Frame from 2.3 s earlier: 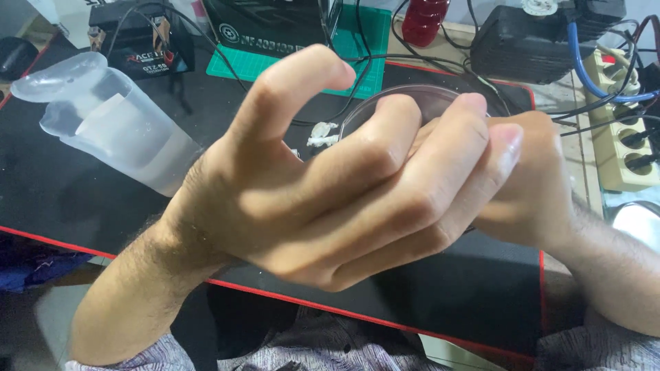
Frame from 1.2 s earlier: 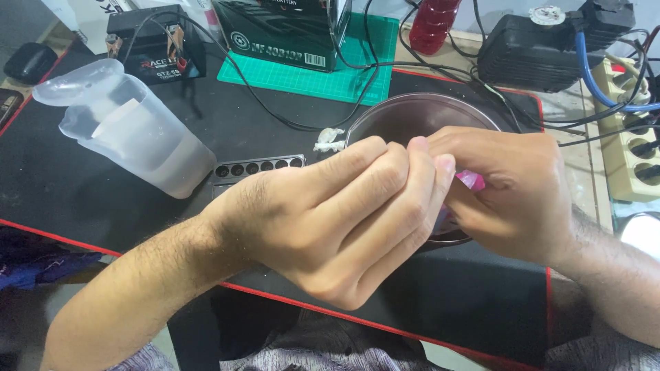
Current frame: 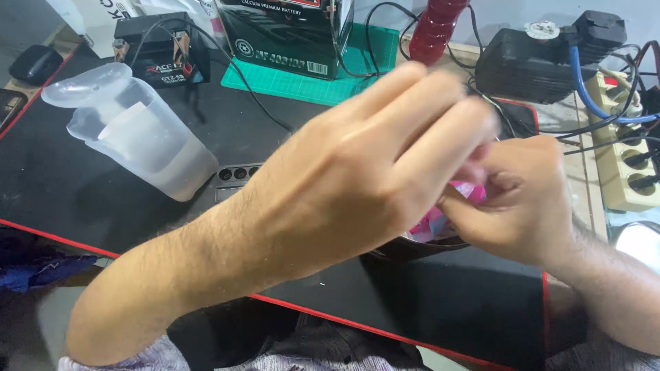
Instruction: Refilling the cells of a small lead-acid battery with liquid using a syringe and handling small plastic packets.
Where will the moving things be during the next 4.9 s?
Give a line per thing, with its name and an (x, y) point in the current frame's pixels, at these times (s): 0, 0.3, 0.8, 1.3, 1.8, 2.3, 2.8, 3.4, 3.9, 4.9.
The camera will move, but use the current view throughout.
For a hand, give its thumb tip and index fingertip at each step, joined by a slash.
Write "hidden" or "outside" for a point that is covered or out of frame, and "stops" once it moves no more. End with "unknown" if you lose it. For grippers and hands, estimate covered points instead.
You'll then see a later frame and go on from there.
clear plastic syringe: hidden hidden hidden hidden hidden hidden hidden hidden (484, 130) (227, 140)
small black battery with six open cells: (235, 181) (235, 181) (235, 181) (235, 181) (235, 181) (235, 181) (235, 181) (235, 181) (252, 199) (267, 214)
left hand: (459, 122)/(449, 159) (493, 151)/(474, 182) (450, 155)/(456, 183) (456, 157)/(432, 191) (466, 173)/(459, 197) (440, 175)/(462, 189) (477, 206)/(460, 203) (472, 223)/(460, 216) (306, 176)/(318, 160) (262, 251)/(243, 200)
right hand: (449, 179)/(492, 203) (460, 187)/(466, 179) (456, 189)/(450, 199) (474, 182)/(460, 187) (460, 181)/(481, 210) (453, 182)/(455, 211) (455, 180)/(473, 211) (485, 177)/(496, 206) (480, 132)/(494, 114) (221, 140)/(233, 114)

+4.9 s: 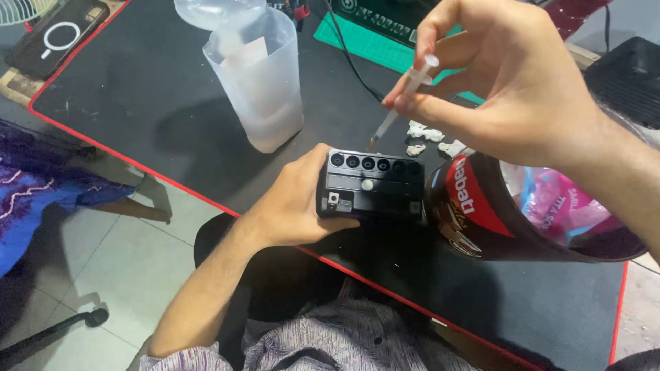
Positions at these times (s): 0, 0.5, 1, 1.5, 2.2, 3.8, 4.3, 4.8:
clear plastic syringe: (405, 99) (384, 113) (393, 112) (392, 124) (384, 138) (390, 128) (389, 118) (400, 129)
left hand: (358, 222)/(346, 166) (326, 161)/(335, 124) (352, 149)/(360, 131) (380, 148)/(373, 140) (378, 153)/(371, 151) (376, 158)/(374, 138) (380, 157)/(373, 154) (384, 157)/(375, 158)
right hand: (393, 98)/(429, 71) (377, 117)/(408, 89) (391, 110)/(412, 90) (381, 130)/(400, 112) (381, 117)/(396, 118) unknown

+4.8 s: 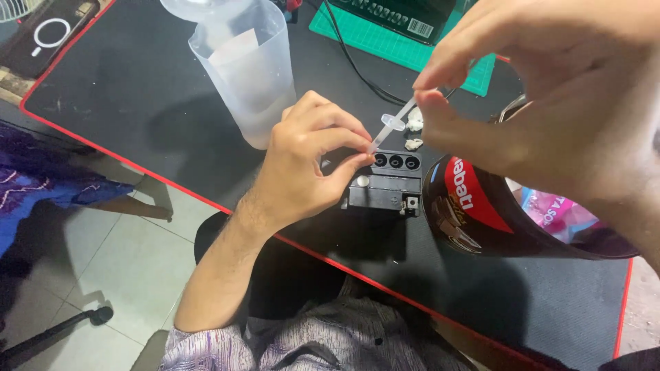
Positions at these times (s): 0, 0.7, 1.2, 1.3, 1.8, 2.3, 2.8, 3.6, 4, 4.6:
clear plastic syringe: (393, 123) (390, 120) (391, 115) (392, 115) (396, 111) stops
left hand: (378, 152)/(368, 153) (376, 152)/(368, 154) (377, 150)/(370, 149) (378, 149)/(369, 150) (379, 148)/(370, 150) (377, 148)/(369, 149) (378, 153)/(371, 140) (378, 142)/(373, 144) stops
right hand: (509, 92)/(516, 103) (408, 85)/(416, 77) (408, 79)/(421, 63) (410, 77)/(425, 59) (424, 54)/(447, 26) (396, 75)/(419, 71) (402, 59)/(429, 71) (394, 71)/(429, 83) (395, 73)/(426, 83) (397, 83)/(410, 58)

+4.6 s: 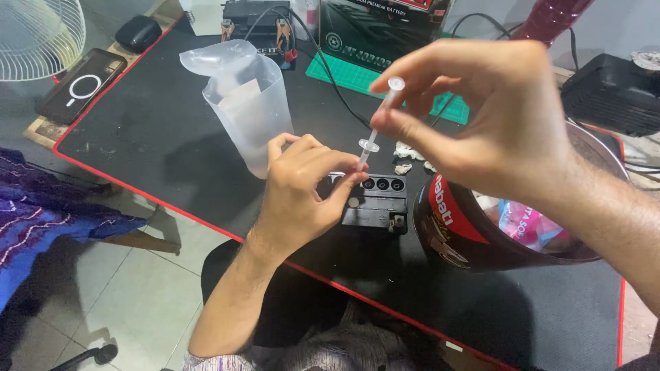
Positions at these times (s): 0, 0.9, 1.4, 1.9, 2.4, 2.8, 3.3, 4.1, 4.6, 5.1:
clear plastic syringe: (372, 138) (371, 141) (370, 143) (363, 145) (363, 140) (389, 126) outside (641, 164) (588, 177) (598, 178)
left hand: (362, 169)/(358, 172) (362, 174)/(357, 176) (359, 176)/(357, 176) (358, 179)/(357, 179) (362, 180)/(356, 179) (376, 160)/(376, 163) (588, 167)/(571, 173) (556, 185)/(550, 187) (552, 185)/(545, 193) (562, 181)/(549, 196)
right hand: (368, 118)/(376, 99) (370, 121)/(386, 125) (365, 129)/(385, 141) (357, 116)/(371, 123) (367, 115)/(376, 132) (402, 93)/(412, 112) (613, 140)/outside (564, 178)/outside (588, 202)/(554, 174) (574, 170)/outside

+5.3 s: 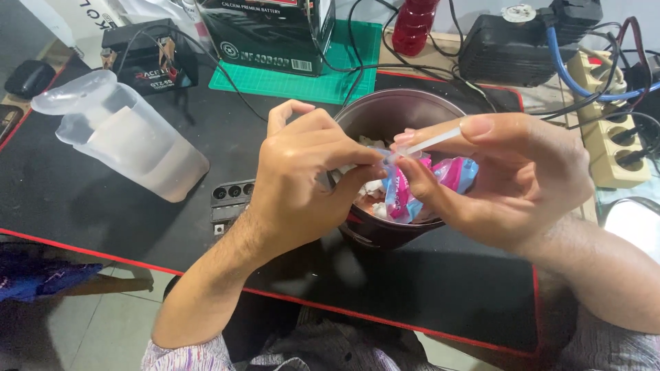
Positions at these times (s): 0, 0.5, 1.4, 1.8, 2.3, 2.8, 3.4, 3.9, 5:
clear plastic syringe: (404, 153) (396, 152) (383, 158) (384, 159) (418, 170) (405, 170) (414, 178) (420, 189) (432, 189)
left hand: (386, 158)/(379, 171) (386, 158)/(370, 166) (382, 158)/(370, 167) (385, 161)/(370, 167) (376, 169)/(380, 181) (380, 168)/(383, 182) (384, 169)/(382, 187) (394, 174)/(394, 187) (376, 182)/(382, 193)
right hand: (401, 163)/(466, 128) (427, 163)/(443, 135) (430, 187)/(415, 145) (423, 175)/(409, 148) (490, 163)/(497, 171) (434, 161)/(444, 170) (456, 182)/(475, 200) (459, 192)/(482, 209) (519, 213)/(547, 239)

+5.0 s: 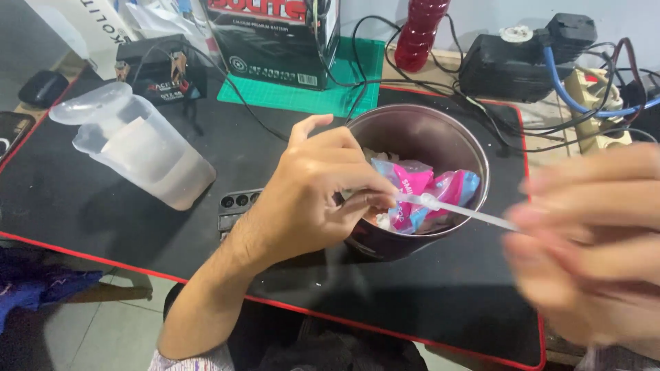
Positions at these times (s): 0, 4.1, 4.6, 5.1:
clear plastic syringe: (435, 204) (237, 178) (238, 179) (236, 169)
left hand: (381, 196)/(386, 207) (238, 177)/(232, 178) (241, 177)/(233, 184) (249, 182)/(237, 189)

